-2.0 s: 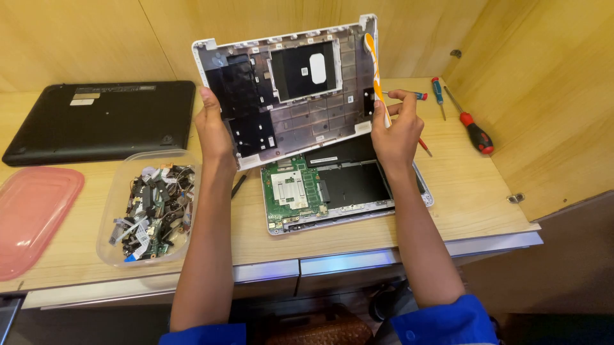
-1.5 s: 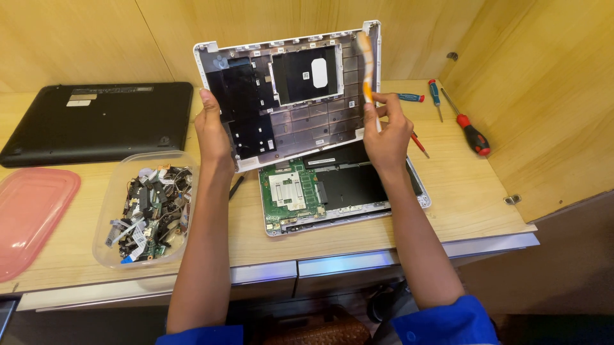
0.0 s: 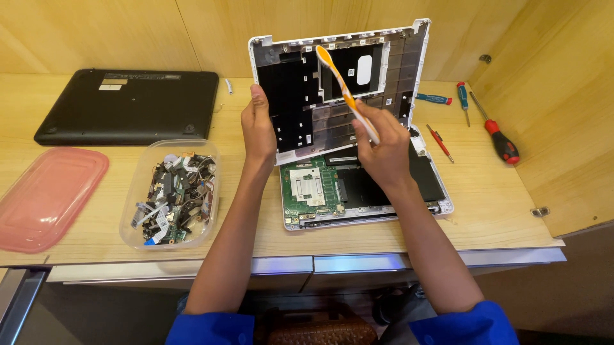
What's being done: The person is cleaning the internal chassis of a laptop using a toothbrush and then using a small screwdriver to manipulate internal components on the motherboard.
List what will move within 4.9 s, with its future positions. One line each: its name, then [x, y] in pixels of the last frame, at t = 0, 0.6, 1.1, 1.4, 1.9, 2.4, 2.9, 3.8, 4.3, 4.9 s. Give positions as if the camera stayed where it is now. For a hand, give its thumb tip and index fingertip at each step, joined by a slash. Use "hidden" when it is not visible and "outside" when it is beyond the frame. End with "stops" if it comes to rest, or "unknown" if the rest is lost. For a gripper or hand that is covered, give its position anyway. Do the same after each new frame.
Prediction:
white laptop bottom cover: [338, 94] [331, 95] [337, 97] [340, 98] [336, 102] [337, 101] [336, 101] [342, 102] [329, 94] [306, 77]
orange and white toothbrush: [347, 96] [314, 148] [311, 146] [316, 120] [305, 162] [313, 140] [310, 161] [310, 148] [337, 145] [333, 115]
left hand: [250, 99]/[265, 95] [242, 91]/[261, 88] [243, 85]/[265, 84] [243, 84]/[265, 83] [243, 85]/[264, 87] [245, 84]/[268, 84] [244, 85]/[256, 82] [248, 85]/[259, 81] [239, 82]/[262, 97] [210, 87]/[217, 84]
right hand: [354, 120]/[352, 106] [330, 156]/[324, 149] [333, 149]/[323, 143] [333, 139]/[326, 128] [328, 167]/[317, 159] [337, 149]/[323, 136] [334, 163]/[320, 153] [346, 147]/[323, 141] [368, 139]/[353, 134] [345, 142]/[340, 125]

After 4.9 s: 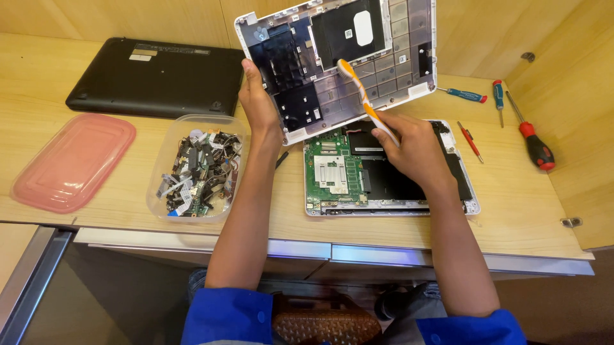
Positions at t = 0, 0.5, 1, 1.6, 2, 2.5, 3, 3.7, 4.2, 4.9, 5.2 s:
white laptop bottom cover: [342, 60] [302, 46] [297, 48] [295, 42] [289, 35] [292, 38] [295, 40] [295, 42] stops
orange and white toothbrush: [366, 103] [362, 111] [350, 119] [381, 94] [376, 94] [377, 97] [369, 104] [379, 100] [367, 112] [371, 114] [372, 110]
left hand: [245, 62]/[249, 61] [209, 75]/[238, 69] [211, 76]/[233, 68] [203, 73]/[225, 60] [200, 79]/[216, 61] [207, 73]/[217, 58] [211, 72]/[224, 57] [217, 75]/[226, 61] [218, 71]/[224, 58] [220, 76]/[229, 64] [221, 76]/[232, 66]
right hand: [376, 131]/[372, 113] [379, 134]/[374, 119] [369, 139]/[362, 124] [392, 119]/[391, 101] [389, 118]/[386, 98] [389, 121]/[387, 102] [383, 127]/[380, 110] [393, 125]/[390, 107] [383, 132]/[377, 117] [386, 135]/[377, 124] [387, 131]/[381, 119]

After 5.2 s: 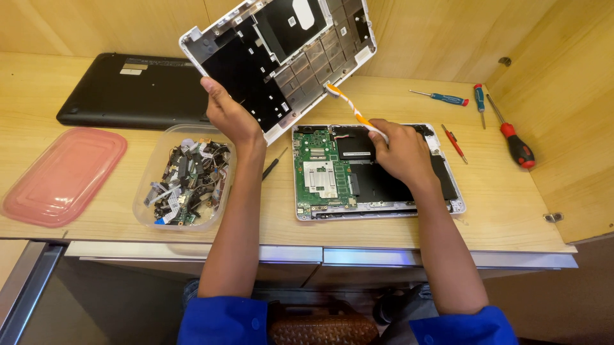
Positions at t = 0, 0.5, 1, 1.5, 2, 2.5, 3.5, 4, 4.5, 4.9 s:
white laptop bottom cover: [284, 57] [286, 60] [284, 57] [286, 59] [285, 58] [286, 53] [288, 41] [290, 46] [295, 50] [301, 49]
orange and white toothbrush: [359, 116] [356, 123] [365, 111] [375, 107] [357, 120] [367, 108] [340, 119] [325, 142] [375, 98] [329, 133]
left hand: [211, 88]/[222, 77] [209, 90]/[222, 79] [211, 87]/[226, 78] [213, 91]/[226, 81] [212, 90]/[227, 82] [203, 87]/[221, 76] [203, 100]/[217, 89] [203, 96]/[223, 85] [204, 92]/[223, 80] [206, 89]/[228, 78]
right hand: [374, 135]/[367, 124] [372, 141]/[362, 131] [378, 133]/[373, 122] [386, 130]/[383, 119] [373, 141]/[364, 130] [379, 135]/[376, 122] [359, 135]/[354, 121] [345, 152]/[336, 142] [388, 124]/[387, 108] [352, 144]/[342, 131]

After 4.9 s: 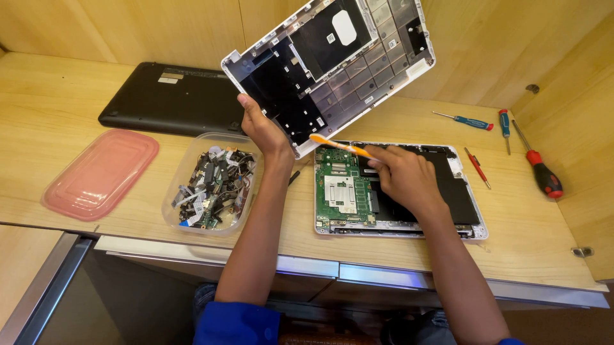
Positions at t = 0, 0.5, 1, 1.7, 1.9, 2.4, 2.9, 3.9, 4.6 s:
white laptop bottom cover: [331, 69] [333, 74] [349, 81] [348, 89] [351, 92] [363, 100] [378, 109] stops
orange and white toothbrush: [353, 149] [363, 140] [394, 121] [416, 110] [421, 109] [384, 123] [395, 119] [389, 127] [389, 135]
left hand: [240, 101]/[260, 92] [242, 95]/[270, 95] [259, 90]/[283, 96] [260, 95]/[282, 91] [263, 95]/[282, 91] [276, 96]/[298, 109] [276, 96]/[298, 110] stops
right hand: [375, 162]/[365, 149] [380, 158]/[374, 144] [409, 145]/[406, 132] [421, 136]/[418, 126] [424, 133]/[424, 122] [395, 144]/[391, 125] [402, 138]/[401, 119] [397, 147]/[395, 134] [408, 150]/[403, 147]

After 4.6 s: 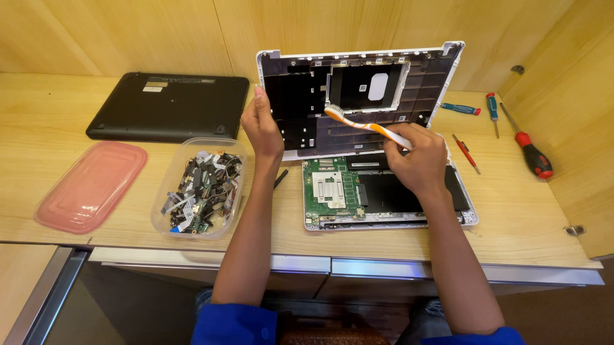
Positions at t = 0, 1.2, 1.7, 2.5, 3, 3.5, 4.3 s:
orange and white toothbrush: [370, 127] [362, 127] [368, 126] [375, 113] [368, 120] [373, 129] [376, 114]
right hand: [390, 140]/[385, 137] [375, 143]/[380, 140] [380, 143]/[388, 144] [385, 131]/[387, 130] [377, 135]/[384, 134] [388, 146]/[397, 146] [385, 135]/[390, 135]

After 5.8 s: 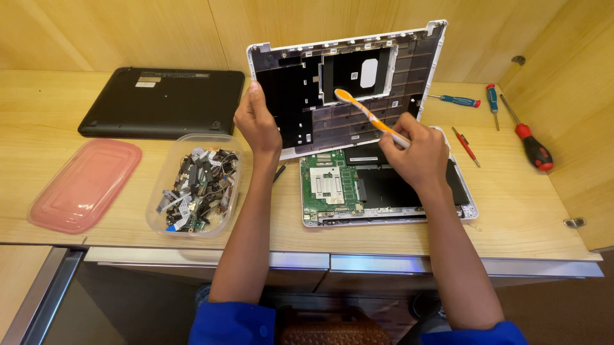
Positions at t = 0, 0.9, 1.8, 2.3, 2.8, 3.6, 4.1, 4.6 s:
orange and white toothbrush: [374, 120] [357, 139] [368, 133] [374, 124] [386, 109] [339, 136] [344, 122] [327, 152]
left hand: [253, 88]/[272, 106] [252, 87]/[269, 105] [249, 86]/[269, 105] [241, 89]/[266, 105] [241, 89]/[266, 103] [246, 81]/[253, 114] stops
right hand: [388, 139]/[397, 140] [374, 151]/[384, 148] [387, 148]/[398, 147] [393, 140]/[398, 143] [403, 129]/[404, 133] [362, 141]/[361, 133] [363, 134]/[362, 131] [349, 155]/[349, 150]

